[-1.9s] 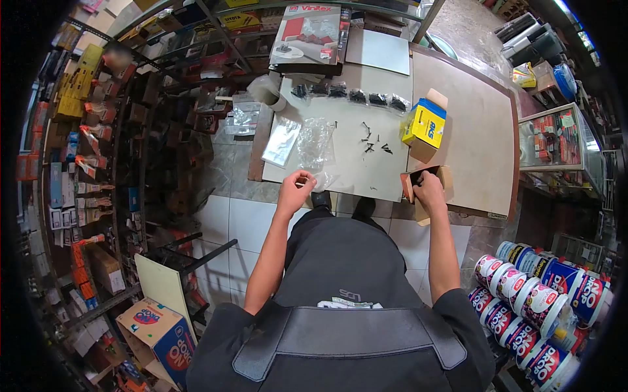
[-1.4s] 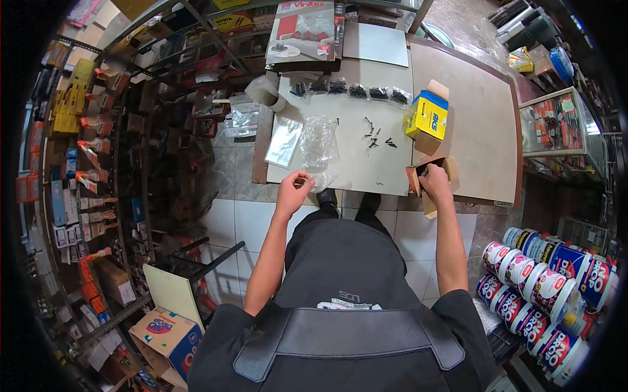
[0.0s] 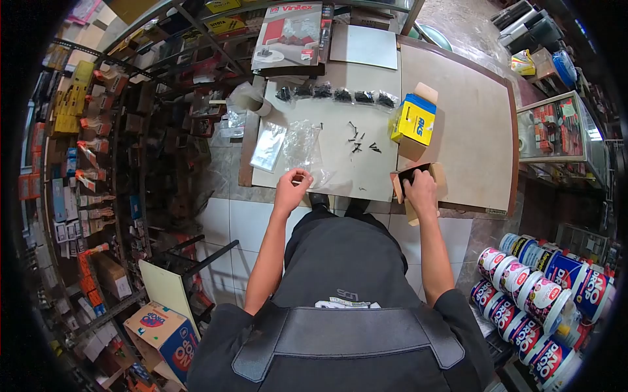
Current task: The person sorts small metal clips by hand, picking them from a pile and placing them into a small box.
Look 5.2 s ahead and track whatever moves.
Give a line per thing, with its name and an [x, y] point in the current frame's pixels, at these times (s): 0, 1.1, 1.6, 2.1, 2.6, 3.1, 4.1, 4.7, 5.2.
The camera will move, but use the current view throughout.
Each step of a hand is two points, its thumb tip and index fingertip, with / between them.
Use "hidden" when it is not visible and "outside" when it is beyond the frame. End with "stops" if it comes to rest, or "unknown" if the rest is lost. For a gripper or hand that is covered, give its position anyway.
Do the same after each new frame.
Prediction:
clear plastic bag: [325, 177] [333, 175] [318, 176] [314, 178] [328, 176] [328, 176] [329, 176] [327, 176] [312, 179]
pinch of black screws: hidden [414, 183] [371, 150] [373, 148] hidden hidden hidden hidden hidden
pinch of black screws: hidden hidden hidden hidden hidden hidden [414, 181] [398, 164] [363, 143]
right hand: [407, 180]/[415, 177] [413, 183]/[422, 186] [370, 156]/[373, 152] [375, 153]/[377, 137] [404, 190]/[411, 180] [408, 189]/[410, 180] [417, 178]/[417, 178] [403, 162]/[399, 159] [366, 144]/[364, 141]

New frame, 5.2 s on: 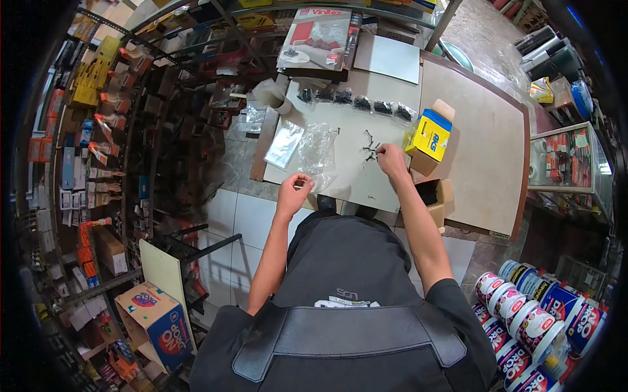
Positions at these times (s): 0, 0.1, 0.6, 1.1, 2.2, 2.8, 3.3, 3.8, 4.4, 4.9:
clear plastic bag: [324, 181] [324, 182] [338, 180] [345, 180] [338, 182] [333, 181] [322, 183] [341, 171] [351, 146] [350, 140]
pinch of black screws: hidden hidden hidden hidden [428, 193] [387, 157] hidden hidden hidden hidden
left hand: [313, 182]/[310, 181] [313, 183]/[311, 182] [325, 178]/[322, 176] [331, 178]/[328, 177] [325, 180]/[322, 179] [319, 181]/[317, 180] [311, 185]/[309, 185] [332, 174]/[333, 173] [338, 152]/[341, 148] [343, 133]/[345, 131]
right hand: [380, 153]/[378, 151] [380, 153]/[378, 149] [420, 193]/[425, 187] [417, 193]/[429, 188] [433, 187]/[430, 187] [391, 160]/[389, 161] [348, 184]/[347, 178] [362, 177]/[362, 171] [427, 192]/[431, 185] [415, 202]/[423, 190]

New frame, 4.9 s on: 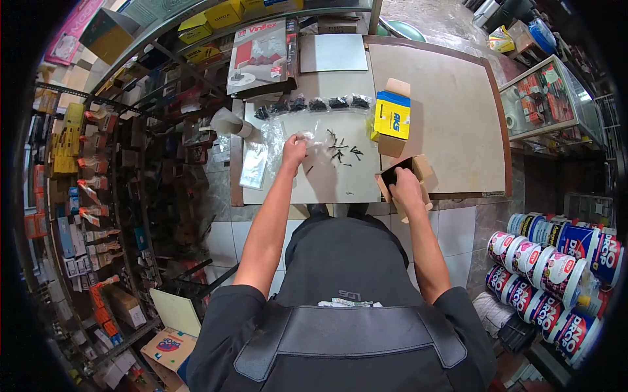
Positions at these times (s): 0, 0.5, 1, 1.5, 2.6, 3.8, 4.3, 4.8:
clear plastic bag: [314, 144] [324, 148] [333, 153] [317, 154] [278, 173] [275, 182] [278, 176] [279, 175]
pinch of black screws: hidden hidden hidden [395, 177] [364, 162] [349, 151] hidden hidden
left hand: [305, 140]/[307, 137] [317, 146]/[320, 146] [321, 156]/[325, 153] [306, 165]/[308, 159] [267, 192]/[271, 186] [262, 198]/[266, 194] [266, 192]/[270, 187] [268, 193]/[272, 187]
right hand: [392, 186]/[398, 172] [394, 186]/[393, 179] [393, 184]/[394, 177] [396, 179]/[397, 174] [368, 162]/[364, 157] [355, 153]/[348, 145] [396, 177]/[397, 168] [388, 181]/[393, 178]

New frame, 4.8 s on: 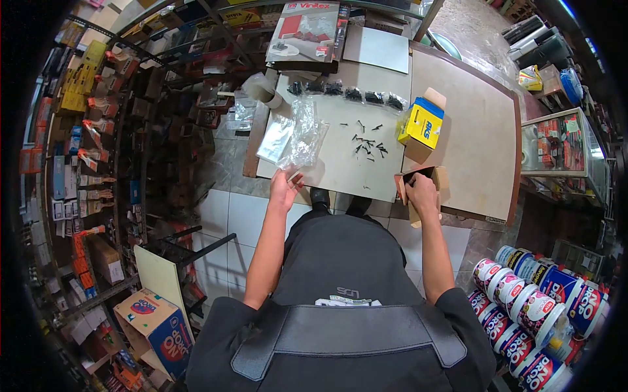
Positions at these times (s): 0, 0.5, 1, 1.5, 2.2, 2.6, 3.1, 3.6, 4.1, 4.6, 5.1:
pinch of black screws: hidden hidden hidden hidden [383, 153] [373, 143] hidden hidden hidden hidden hidden
left hand: [287, 170]/[291, 164] [289, 168]/[295, 165] [289, 170]/[295, 165] [287, 170]/[293, 166] [284, 174]/[288, 168] [278, 178]/[284, 175] [282, 172]/[288, 168] [284, 172]/[291, 169] [284, 177]/[289, 174] [281, 181]/[287, 177] [281, 181]/[288, 177]
right hand: [408, 184]/[412, 183] [409, 187]/[411, 186] [409, 185]/[412, 186] [412, 189]/[414, 189] [384, 154]/[386, 155] [376, 151]/[375, 144] [417, 172]/[420, 168] [408, 189]/[419, 177] [407, 186]/[415, 178] stops

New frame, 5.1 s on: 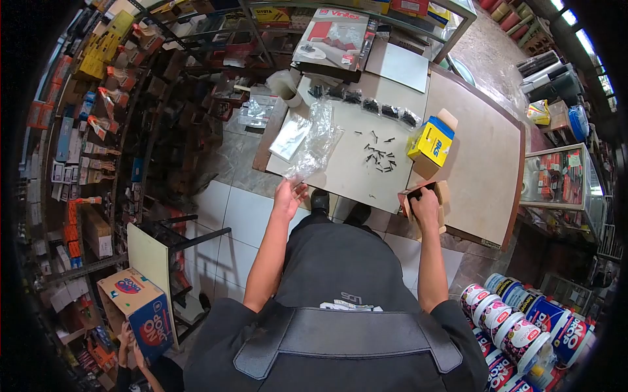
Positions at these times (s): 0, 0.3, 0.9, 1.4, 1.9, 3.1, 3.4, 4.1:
clear plastic bag: [308, 162] [308, 161] [306, 160] [310, 157] [312, 154] [340, 163] [343, 165] [326, 159]
pinch of black screws: hidden hidden [423, 197] [392, 167] [390, 153] hidden hidden hidden
left hand: [290, 178]/[298, 175] [293, 178]/[296, 174] [289, 177]/[294, 173] [292, 172]/[296, 167] [296, 169]/[301, 164] [334, 174]/[335, 171] [335, 176]/[338, 172] [317, 171]/[321, 166]
right hand: [413, 198]/[419, 191] [414, 198]/[419, 192] [424, 199]/[425, 194] [394, 169]/[395, 165] [391, 157]/[392, 150] [417, 203]/[425, 193] [415, 205]/[423, 197] [413, 205]/[422, 198]

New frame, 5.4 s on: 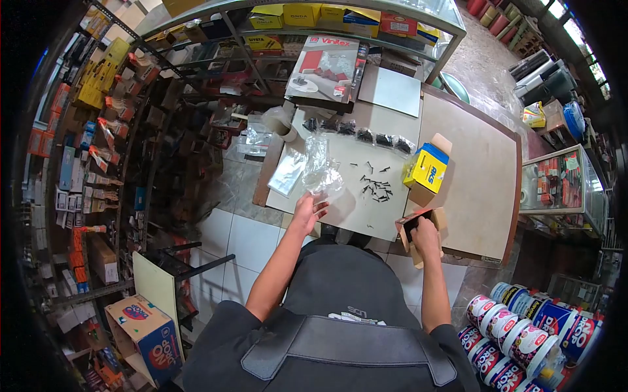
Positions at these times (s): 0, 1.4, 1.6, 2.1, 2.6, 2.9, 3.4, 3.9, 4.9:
right hand: [415, 229]/[418, 225] [384, 189]/[381, 176] [404, 198]/[403, 188] [418, 224]/[425, 216] [409, 230]/[419, 220] [410, 229]/[419, 219] [410, 227]/[416, 222] [414, 227]/[414, 221] [408, 206]/[404, 202]

